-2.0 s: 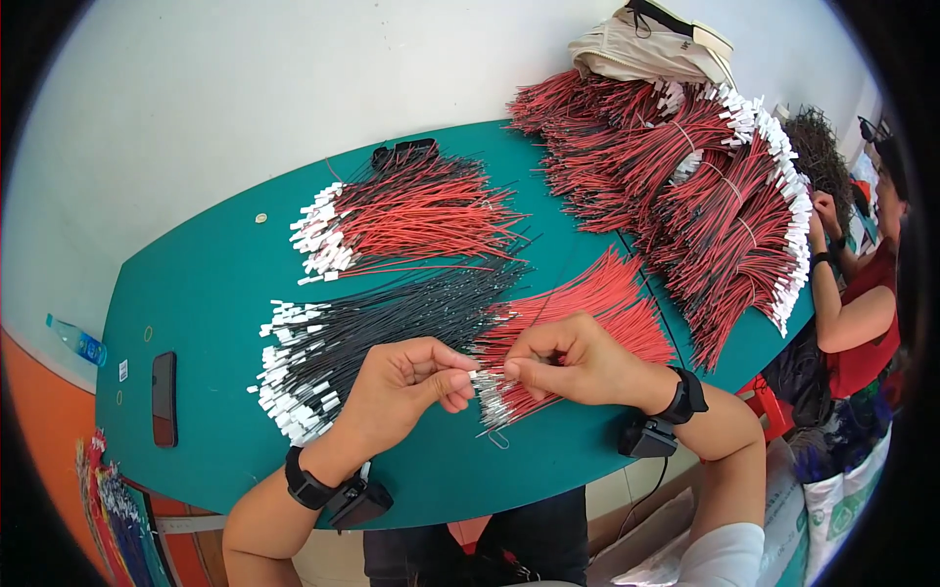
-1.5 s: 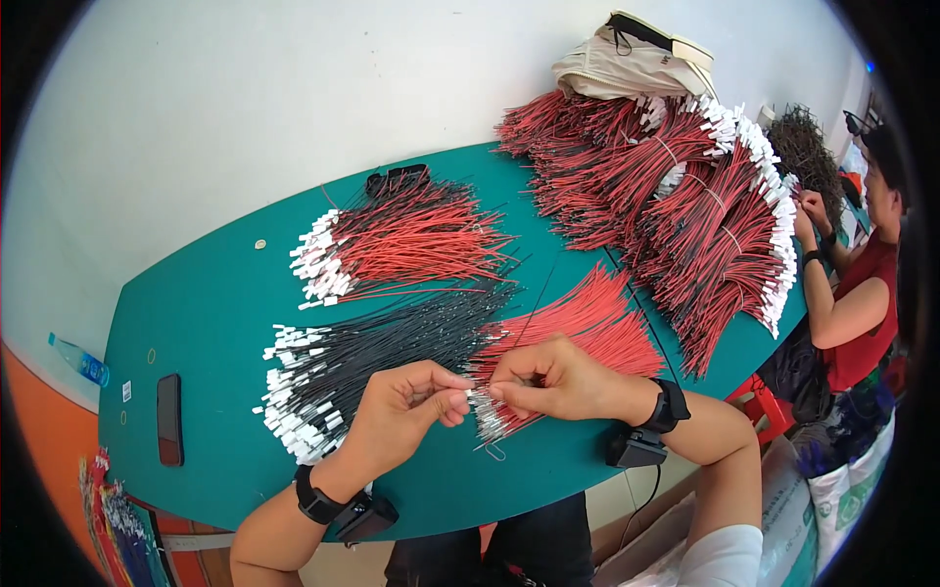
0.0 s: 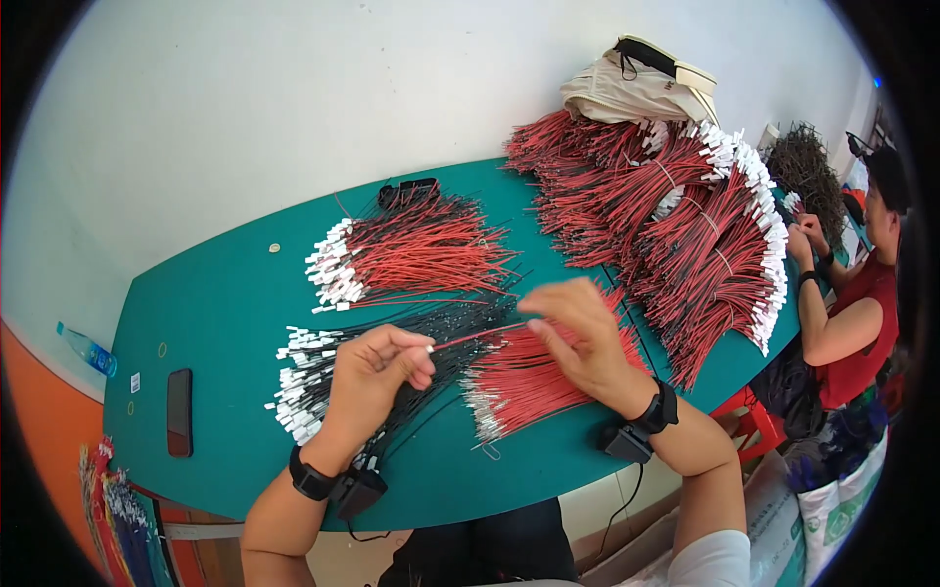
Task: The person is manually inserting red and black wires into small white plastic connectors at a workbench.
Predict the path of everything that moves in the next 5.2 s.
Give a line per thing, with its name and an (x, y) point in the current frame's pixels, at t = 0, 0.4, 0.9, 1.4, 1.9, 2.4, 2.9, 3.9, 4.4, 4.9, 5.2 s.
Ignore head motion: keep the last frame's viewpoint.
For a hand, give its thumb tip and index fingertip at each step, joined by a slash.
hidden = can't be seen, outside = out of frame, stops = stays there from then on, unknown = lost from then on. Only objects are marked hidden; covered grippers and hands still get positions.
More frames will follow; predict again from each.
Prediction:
black wire with white connector: (477, 332) (417, 292) (383, 251) hidden hidden hidden hidden hidden hidden hidden hidden
red wire: (492, 330) (425, 298) (390, 253) hidden hidden hidden hidden hidden hidden hidden hidden
black wire with white connector: hidden hidden hidden hidden hidden (371, 352) (363, 343) (475, 336) (489, 342) (515, 331) (507, 336)
red wire: hidden hidden hidden hidden hidden (515, 358) (511, 352) (488, 356) (484, 367) stops
left hand: (425, 351)/(433, 346) (352, 275)/(360, 273) (316, 262)/(319, 264) (290, 374)/(290, 367) (298, 383)/(294, 372) (297, 381)/(292, 374) (288, 369)/(277, 365) (444, 366)/(450, 351) (448, 381)/(444, 368) (454, 385)/(443, 372) (455, 386)/(454, 369)
right hand: (525, 328)/(523, 319) (519, 374)/(516, 365) (526, 385)/(527, 376) (528, 385)/(527, 375) (523, 378)/(525, 371) (520, 370)/(522, 362) (519, 365)/(515, 359) (495, 357)/(498, 355) (493, 372)/(497, 370) (495, 377)/(491, 371) unknown

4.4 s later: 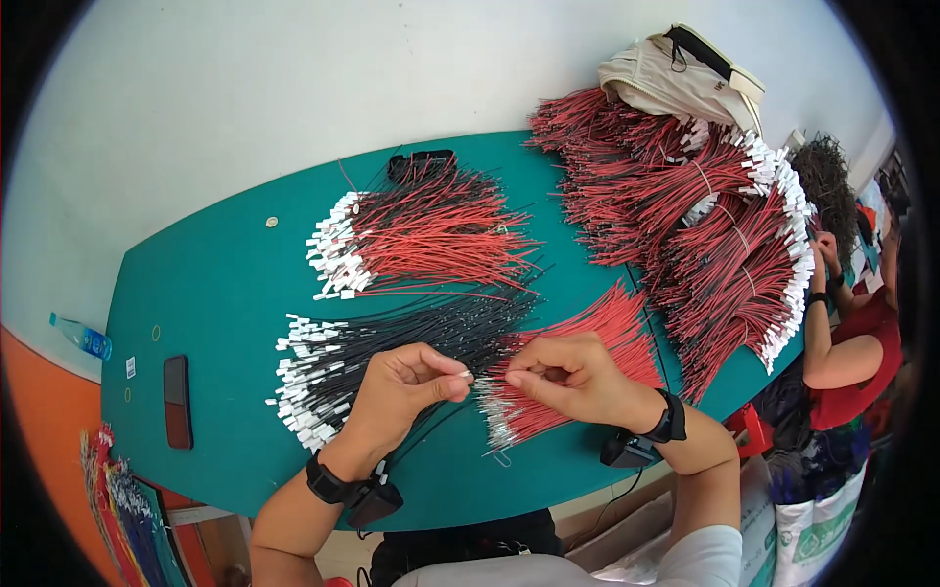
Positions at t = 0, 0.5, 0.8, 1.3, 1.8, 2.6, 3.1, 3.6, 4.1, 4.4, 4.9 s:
black wire with white connector: (507, 346) (537, 338) (527, 341) (531, 342) (523, 340) (526, 337) (534, 326) (500, 332) (406, 239) hidden hidden
red wire: (502, 377) (499, 381) (500, 381) (501, 381) (502, 381) (497, 389) (494, 393) (500, 337) (414, 242) hidden hidden
left hand: (462, 386)/(458, 372) (468, 391)/(458, 378) (469, 391)/(469, 373) (470, 393)/(469, 376) (469, 388)/(469, 373) (475, 398)/(476, 384) (477, 402)/(481, 390) (441, 349)/(440, 338) (333, 242)/(329, 226) (319, 323)/(320, 308) (296, 403)/(292, 394)

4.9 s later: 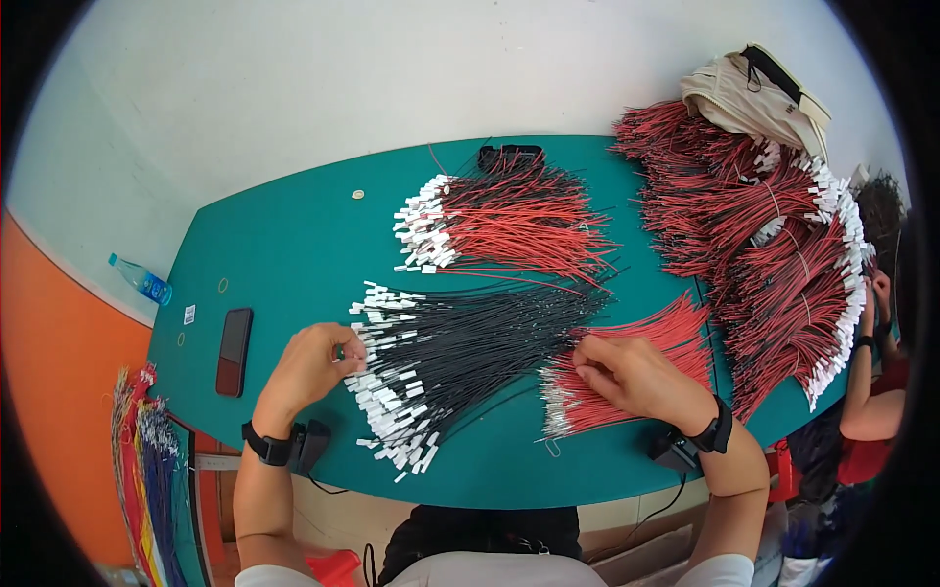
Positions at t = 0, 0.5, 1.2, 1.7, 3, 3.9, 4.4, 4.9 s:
black wire with white connector: hidden (421, 339) (550, 328) (547, 338) (585, 333) (591, 332) (595, 332) (599, 330)
red wire: (576, 364) (567, 370) (571, 398) (574, 375) (579, 354) (580, 355) stops
left hand: (359, 367)/(356, 358) (367, 360)/(362, 349) (543, 338)/(550, 310) (540, 351)/(554, 305) (541, 353)/(549, 334) unknown
right hand: (588, 376)/(588, 366) (579, 378)/(574, 371) (581, 400)/(578, 395) (579, 382)/(580, 376) (589, 364)/(590, 356) (589, 363)/(592, 361) (585, 367)/(586, 359) (583, 370)/(585, 364)

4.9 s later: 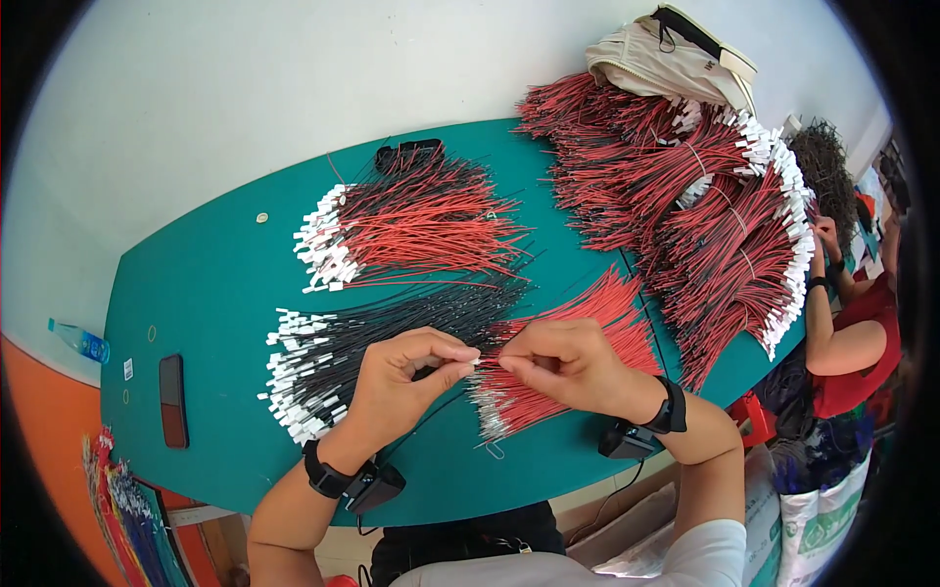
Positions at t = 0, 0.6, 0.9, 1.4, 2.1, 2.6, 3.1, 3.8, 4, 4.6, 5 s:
black wire with white connector: (517, 323) (528, 315) (521, 305) (422, 231) hidden hidden hidden hidden hidden hidden hidden
red wire: (496, 360) (493, 366) (491, 371) (429, 237) hidden hidden hidden hidden hidden hidden hidden
black wire with white connector: hidden hidden hidden hidden hidden (368, 366) (373, 355) (366, 349) (342, 342) (511, 308) (513, 311)
red wire: hidden hidden hidden hidden hidden (496, 369) (500, 354) (499, 359) (496, 355) (527, 319) (530, 311)
left hand: (465, 372)/(473, 357) (470, 376)/(477, 363) (472, 378)/(479, 365) (350, 231)/(349, 221) (321, 402)/(319, 388) (315, 406)/(310, 398) (307, 398)/(303, 381) (274, 418)/(290, 387) (244, 390)/(261, 353) (505, 313)/(511, 276) (506, 324)/(513, 303)
right hand: (506, 368)/(508, 362) (503, 372)/(504, 371) (502, 379)/(502, 374) (522, 358)/(518, 340) (527, 380)/(528, 369) (515, 376)/(511, 365) (513, 369)/(510, 357) (512, 371)/(507, 361) (514, 360)/(506, 354) (530, 324)/(526, 304) (535, 316)/(533, 302)

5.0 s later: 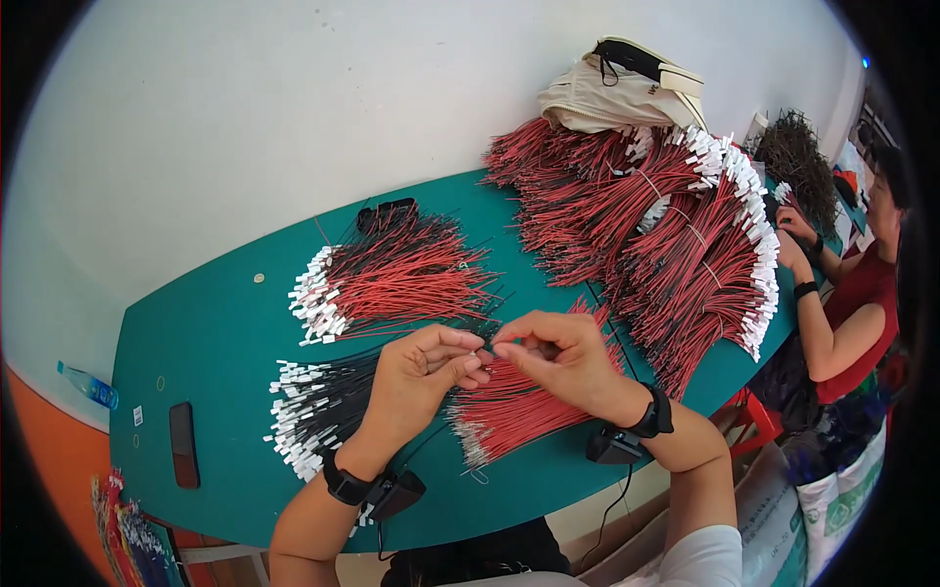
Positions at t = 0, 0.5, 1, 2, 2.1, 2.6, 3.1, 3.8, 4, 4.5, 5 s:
black wire with white connector: (482, 349) (475, 337) (491, 323) (493, 339) (495, 340) (505, 344) (509, 345) (501, 338) (506, 342) (491, 343) (399, 284)
red wire: (495, 348) (503, 337) (485, 357) (485, 363) (483, 365) (484, 371) (484, 378) (482, 368) (480, 374) (482, 370) (405, 290)
left hand: (476, 361)/(482, 342) (462, 355)/(468, 333) (452, 364)/(456, 331) (460, 375)/(465, 331) (462, 378)/(468, 333) (462, 384)/(467, 337) (471, 388)/(477, 344) (462, 380)/(465, 334) (464, 382)/(469, 336) (463, 378)/(467, 339) (332, 286)/(328, 275)
right hand: (500, 352)/(498, 340) (506, 344)/(492, 334) (499, 361)/(497, 357) (496, 372)/(498, 362) (496, 374)/(498, 365) (497, 376)/(498, 368) (490, 387)/(494, 381) (492, 377)/(496, 371) (491, 382)/(495, 375) (499, 383)/(498, 376) (498, 373)/(496, 360)

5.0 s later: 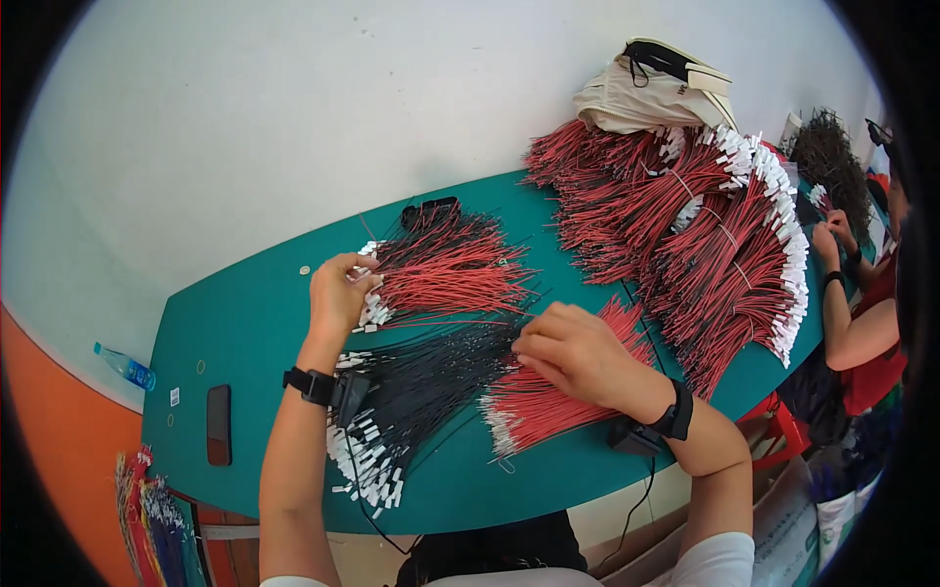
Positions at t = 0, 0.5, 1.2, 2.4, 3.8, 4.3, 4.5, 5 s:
black wire with white connector: hidden hidden (381, 386) (487, 382) (490, 392) stops
red wire: hidden hidden (522, 389) (503, 388) (501, 392) (500, 394) stops
left hand: (373, 278)/(370, 268) (342, 390)/(342, 378) (319, 423)/(318, 412) (477, 397)/(479, 379) (478, 405)/(484, 386) stops
right hand: (528, 364)/(526, 351) (546, 407)/(545, 398) (538, 397)/(535, 388) (515, 393)/(517, 385) (513, 400)/(516, 393) stops

